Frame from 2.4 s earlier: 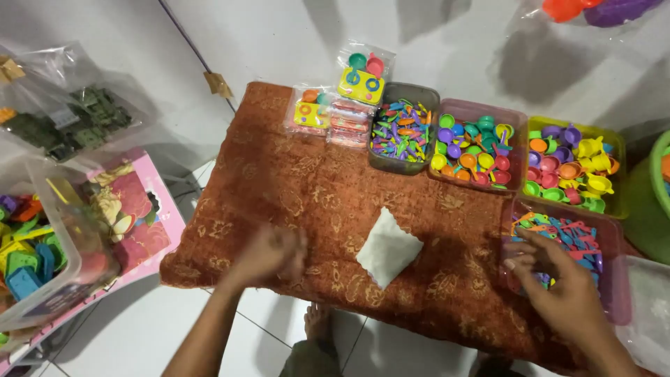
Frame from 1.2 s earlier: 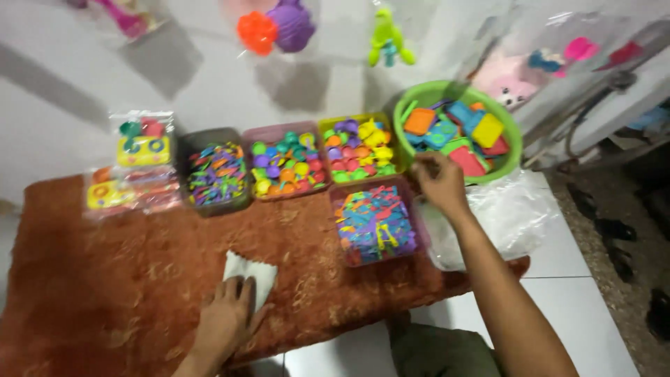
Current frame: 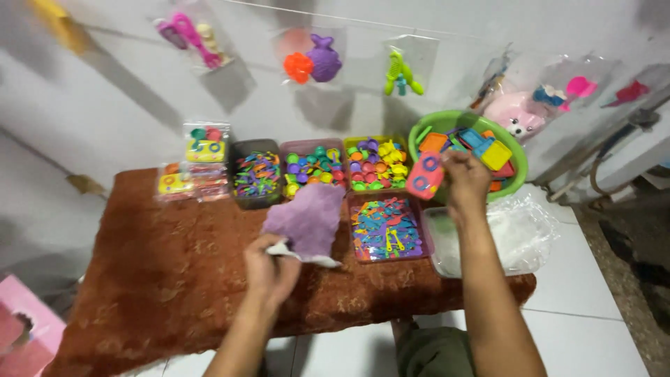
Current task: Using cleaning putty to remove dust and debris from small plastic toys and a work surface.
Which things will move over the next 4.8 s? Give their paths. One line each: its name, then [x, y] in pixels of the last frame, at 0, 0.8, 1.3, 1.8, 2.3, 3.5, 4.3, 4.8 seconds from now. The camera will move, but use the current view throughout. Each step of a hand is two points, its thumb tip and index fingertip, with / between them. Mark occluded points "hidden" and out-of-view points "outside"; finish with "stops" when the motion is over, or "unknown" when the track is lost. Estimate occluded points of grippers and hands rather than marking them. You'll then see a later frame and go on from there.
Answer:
purple and white cleaning sheet: [308, 223] [309, 233] [320, 241] [311, 243] [304, 239] [296, 245] [304, 257] [307, 239]
red toy stove: [426, 175] [329, 226] [312, 222] [292, 234] [294, 241] [286, 242] [292, 244] [301, 245]
left hand: [281, 240]/[280, 231] [325, 242]/[289, 206] [323, 232]/[310, 201] [274, 223]/[289, 205] [283, 227]/[296, 208] [269, 229]/[284, 210] [275, 228]/[289, 210] [287, 226]/[300, 210]
right hand: [446, 157]/[447, 156] [328, 225]/[335, 224] [325, 223]/[322, 246] [323, 223]/[315, 242] [310, 239]/[302, 233] [295, 255]/[288, 246] [304, 248]/[291, 242] [311, 243]/[301, 243]

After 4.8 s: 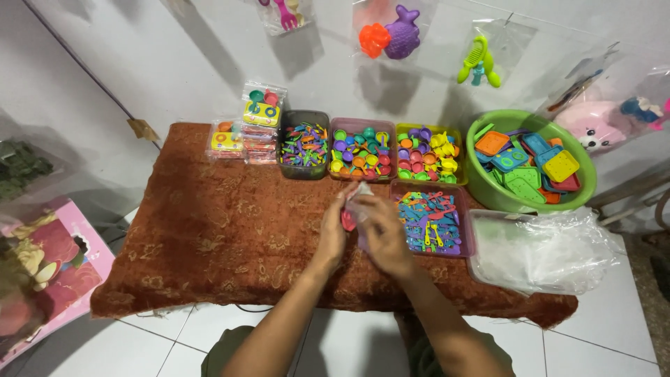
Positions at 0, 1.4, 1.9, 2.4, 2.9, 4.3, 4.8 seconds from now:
purple and white cleaning sheet: [361, 210] [365, 218] [387, 207] [365, 220] [367, 222] [361, 219] [359, 214]
red toy stove: [348, 217] hidden [348, 202] [354, 216] [343, 204] [338, 200] [346, 205]
left hand: [338, 196]/[352, 183] [354, 199]/[354, 174] [332, 186]/[344, 178] [346, 191]/[359, 189] [322, 187]/[345, 183] [322, 189]/[344, 173] [337, 192]/[357, 180]
right hand: [361, 216]/[352, 215] [373, 214]/[366, 204] [410, 194]/[404, 186] [370, 210]/[362, 203] [378, 210]/[366, 199] [378, 210]/[378, 191] [363, 216]/[363, 212]

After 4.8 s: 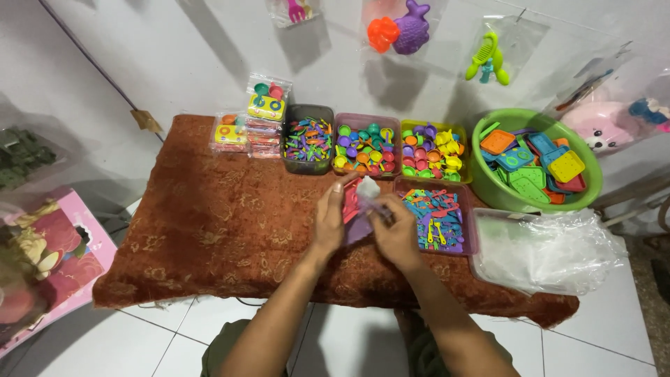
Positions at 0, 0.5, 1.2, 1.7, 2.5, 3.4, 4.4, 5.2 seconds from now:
purple and white cleaning sheet: [363, 209] [390, 219] [360, 227] [372, 236] [361, 221] [387, 253] [381, 234] [370, 238]
red toy stove: [351, 200] [352, 203] [351, 197] [351, 199] [350, 201] [369, 205] [375, 218] [361, 215]
left hand: [342, 188]/[363, 175] [344, 179]/[359, 200] [342, 191]/[361, 173] [342, 192]/[361, 174] [344, 191]/[359, 175] [372, 211]/[378, 189] [392, 233]/[387, 196] [350, 194]/[364, 208]
right hand: [368, 212]/[368, 208] [404, 192]/[404, 182] [362, 235]/[352, 210] [381, 213]/[373, 199] [362, 211]/[358, 208] [374, 211]/[375, 205] [385, 208]/[381, 206] [368, 224]/[369, 220]

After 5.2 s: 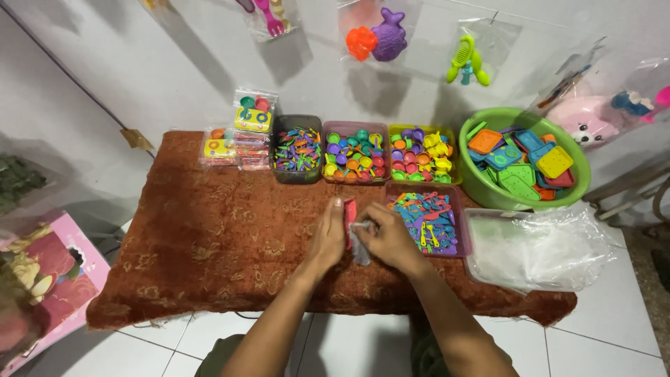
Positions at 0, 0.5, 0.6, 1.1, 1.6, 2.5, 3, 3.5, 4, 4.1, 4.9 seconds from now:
purple and white cleaning sheet: [360, 243] [364, 225] [364, 226] [361, 229] [362, 224] [363, 237] [359, 220] [366, 227] [356, 228] [352, 226] [355, 214]
red toy stove: [350, 220] [355, 241] [354, 240] [353, 243] [358, 246] [354, 214] [352, 226] [355, 214] [346, 222] [341, 222] [343, 207]
left hand: [337, 200]/[352, 213] [356, 206]/[367, 226] [360, 206]/[371, 231] [358, 210]/[364, 234] [358, 211]/[368, 232] [349, 216]/[363, 216] [343, 210]/[364, 209] [349, 217]/[364, 205] [333, 210]/[352, 200] [327, 208]/[347, 198] [339, 208]/[356, 202]
right hand: [358, 229]/[358, 225] [361, 216]/[362, 214] [363, 216]/[363, 212] [360, 220]/[358, 216] [361, 217]/[360, 213] [362, 219]/[364, 214] [363, 217]/[365, 203] [369, 213]/[369, 210] [351, 217]/[354, 214] [348, 228]/[353, 213] [356, 225]/[352, 217]

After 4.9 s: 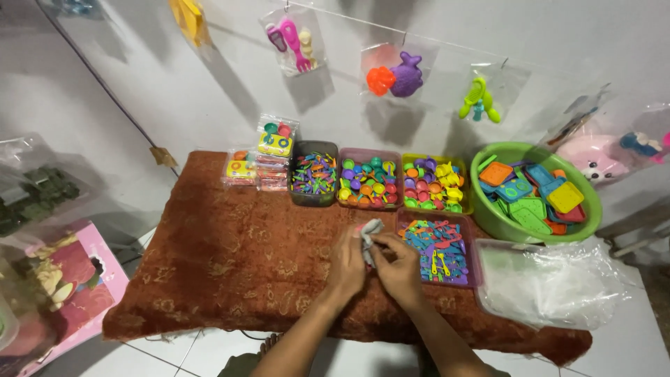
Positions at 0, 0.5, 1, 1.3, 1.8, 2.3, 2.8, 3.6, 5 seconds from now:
purple and white cleaning sheet: [370, 238] [368, 232] [368, 235] [367, 233] [348, 236] [374, 237] [363, 235] [361, 237] [366, 243]
red toy stove: [359, 230] [361, 225] [356, 226] [345, 234] [340, 225] [350, 238] [357, 230] [350, 240] [340, 233]
left hand: [355, 231]/[371, 226] [348, 232]/[367, 224] [343, 226]/[361, 221] [327, 218]/[344, 217] [337, 227]/[338, 217] [338, 213]/[359, 235] [353, 230]/[367, 218] [350, 222]/[357, 226] [324, 219]/[342, 206]
right hand: [370, 249]/[367, 240] [367, 249]/[359, 244] [361, 254]/[356, 249] [373, 247]/[371, 238] [354, 262]/[346, 250] [390, 236]/[391, 228] [368, 245]/[363, 236] [365, 246]/[360, 237] [382, 236]/[381, 228]

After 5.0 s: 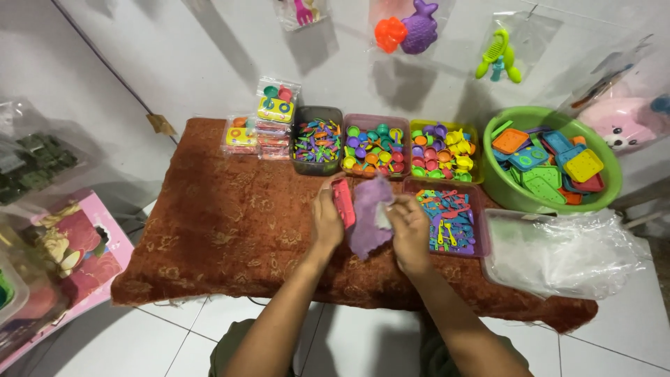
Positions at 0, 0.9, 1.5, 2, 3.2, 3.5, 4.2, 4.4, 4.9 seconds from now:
purple and white cleaning sheet: [372, 215] [367, 213] [386, 202] [375, 175] [373, 185] [371, 191] [370, 194] stops
red toy stove: [344, 204] [351, 203] [372, 198] [372, 197] [363, 200] [361, 201] [358, 211] [362, 216] [354, 219]
left hand: [328, 190]/[347, 176] [330, 182]/[357, 176] [385, 223]/[369, 189] [381, 217]/[371, 182] [351, 183]/[378, 193] [348, 186]/[374, 208] [352, 188]/[369, 194] [354, 200]/[372, 198] [344, 201]/[358, 192]
right hand: [388, 208]/[388, 199] [366, 215]/[372, 203] [388, 203]/[391, 197] [370, 215]/[370, 185] [382, 207]/[378, 179] [375, 217]/[369, 186] [369, 222]/[360, 191] stops

